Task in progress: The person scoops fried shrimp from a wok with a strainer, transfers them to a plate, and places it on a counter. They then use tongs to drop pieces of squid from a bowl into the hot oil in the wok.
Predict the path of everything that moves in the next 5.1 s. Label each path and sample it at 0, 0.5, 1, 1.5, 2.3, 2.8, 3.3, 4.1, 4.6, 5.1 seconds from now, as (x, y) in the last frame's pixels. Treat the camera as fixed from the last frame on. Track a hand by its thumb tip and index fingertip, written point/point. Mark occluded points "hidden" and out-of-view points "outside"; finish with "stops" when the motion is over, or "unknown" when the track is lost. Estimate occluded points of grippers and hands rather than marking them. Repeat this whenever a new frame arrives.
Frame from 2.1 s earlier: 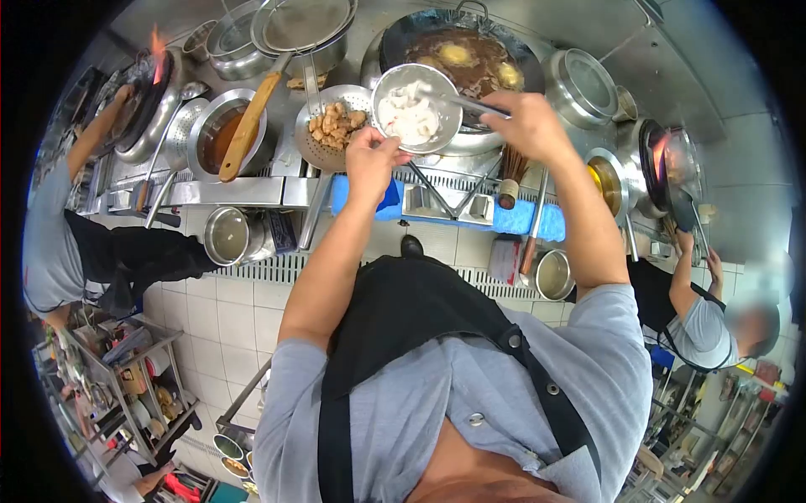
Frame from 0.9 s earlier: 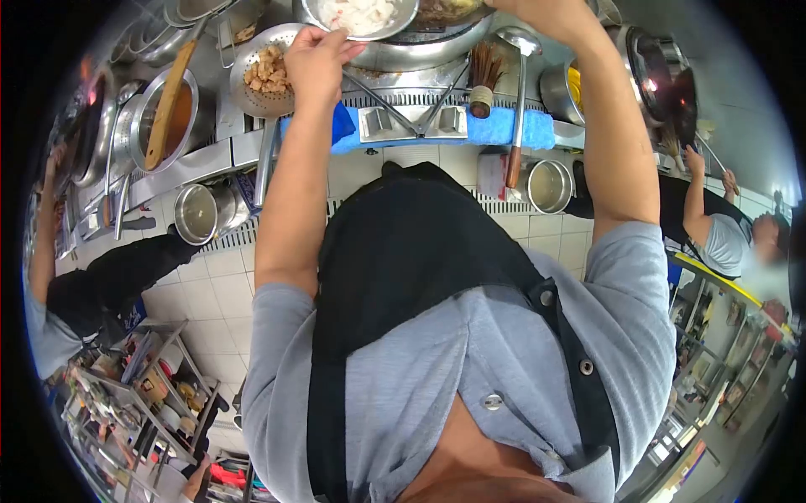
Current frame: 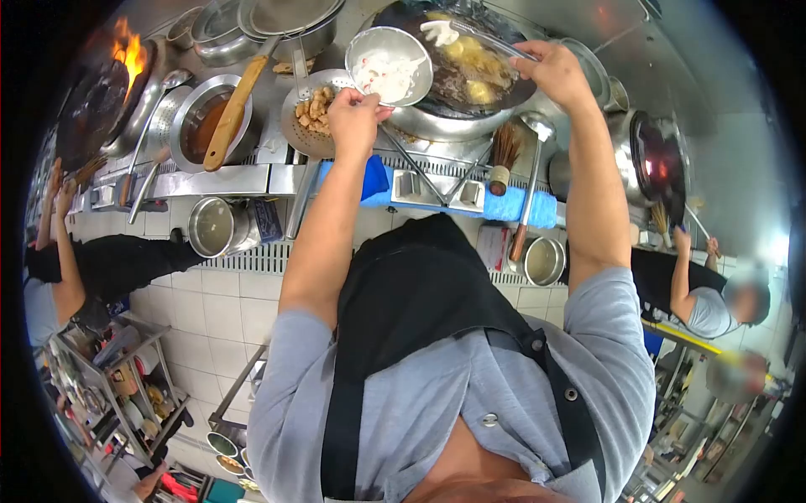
small steel bowl: (388, 67) (380, 62) (408, 66) (381, 69) (376, 73) (373, 76) (402, 72) (379, 140) (385, 196) (369, 142)
metal tongs: (491, 40) (449, 17) (448, 69) (467, 22) (423, 87) (477, 33) (431, 94) (461, 186) (427, 258) (497, 62)
white squid piece: (440, 31) (404, 16) hidden hidden hidden hidden hidden hidden hidden hidden
white squid piece: hidden hidden hidden hidden hidden hidden hidden hidden (386, 226) (446, 46)
left hand: (378, 94)/(370, 99) (371, 90)/(366, 96) (396, 97)/(388, 106) (375, 97)/(371, 104) unknown
right hand: (514, 61)/(516, 52) (480, 36)/(479, 31) (469, 82)/(467, 63) (484, 34)/(487, 25) (452, 103)/(458, 83) (487, 42)/(496, 32) (446, 111)/(450, 93) (466, 220)/(489, 200) (441, 290)/(449, 265) (503, 88)/(535, 77)

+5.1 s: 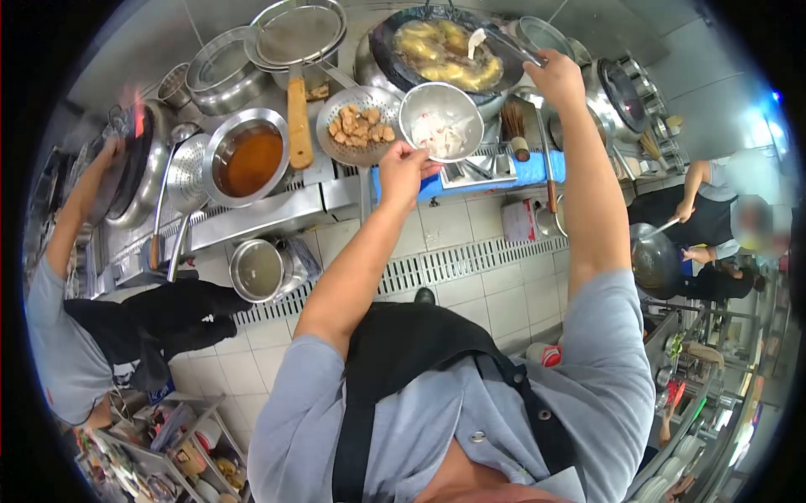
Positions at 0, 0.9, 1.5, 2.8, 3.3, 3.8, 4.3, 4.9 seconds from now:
small steel bowl: (441, 122) (411, 128) (416, 124) (408, 140) (406, 134) (414, 131) (406, 125) (426, 133)
metal tongs: (515, 47) (491, 95) (449, 141) (462, 151) (502, 19) (436, 154) (476, 23) (465, 154)
white squid piece: hidden hidden hidden hidden hidden (401, 146) (422, 46) hidden
left hand: (426, 148)/(421, 153) (392, 154)/(386, 159) (398, 155)/(390, 161) (388, 170)/(380, 178) (386, 161)/(379, 166) (393, 163)/(386, 166) (385, 153)/(379, 157) (405, 161)/(396, 164)
right hand: (528, 63)/(542, 52) (515, 119)/(518, 108) (486, 154)/(487, 131) (490, 177)/(493, 160) (508, 33)/(525, 24) (462, 172)/(464, 149) (486, 35)/(504, 25) (486, 175)/(491, 159)

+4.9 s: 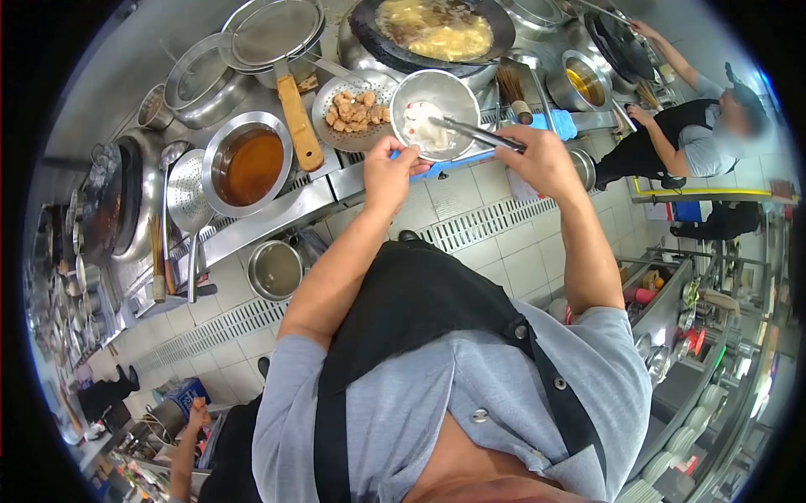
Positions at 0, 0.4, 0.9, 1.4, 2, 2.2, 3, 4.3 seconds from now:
small steel bowl: (435, 114) (429, 110) (442, 111) (423, 111) (439, 112) (420, 112) (427, 98) (411, 121)
metal tongs: (479, 133) (502, 2) (468, 134) (471, 13) (473, 139) (484, 116) (477, 7) (496, 41)
white squid piece: (432, 123) (450, 7) hidden hidden hidden hidden hidden hidden
left hand: (417, 146)/(409, 150) (411, 142)/(406, 147) (420, 147)/(412, 155) (408, 143)/(402, 148) (420, 150)/(412, 158) (406, 145)/(399, 153) (415, 129)/(409, 136) (400, 156)/(393, 165)
right hand: (503, 152)/(505, 135) (507, 15)/(523, 6) (492, 153)/(493, 130) (487, 25)/(499, 13) (502, 156)/(503, 134) (508, 134)/(509, 116) (487, 19)/(497, 6) (518, 65)/(525, 43)

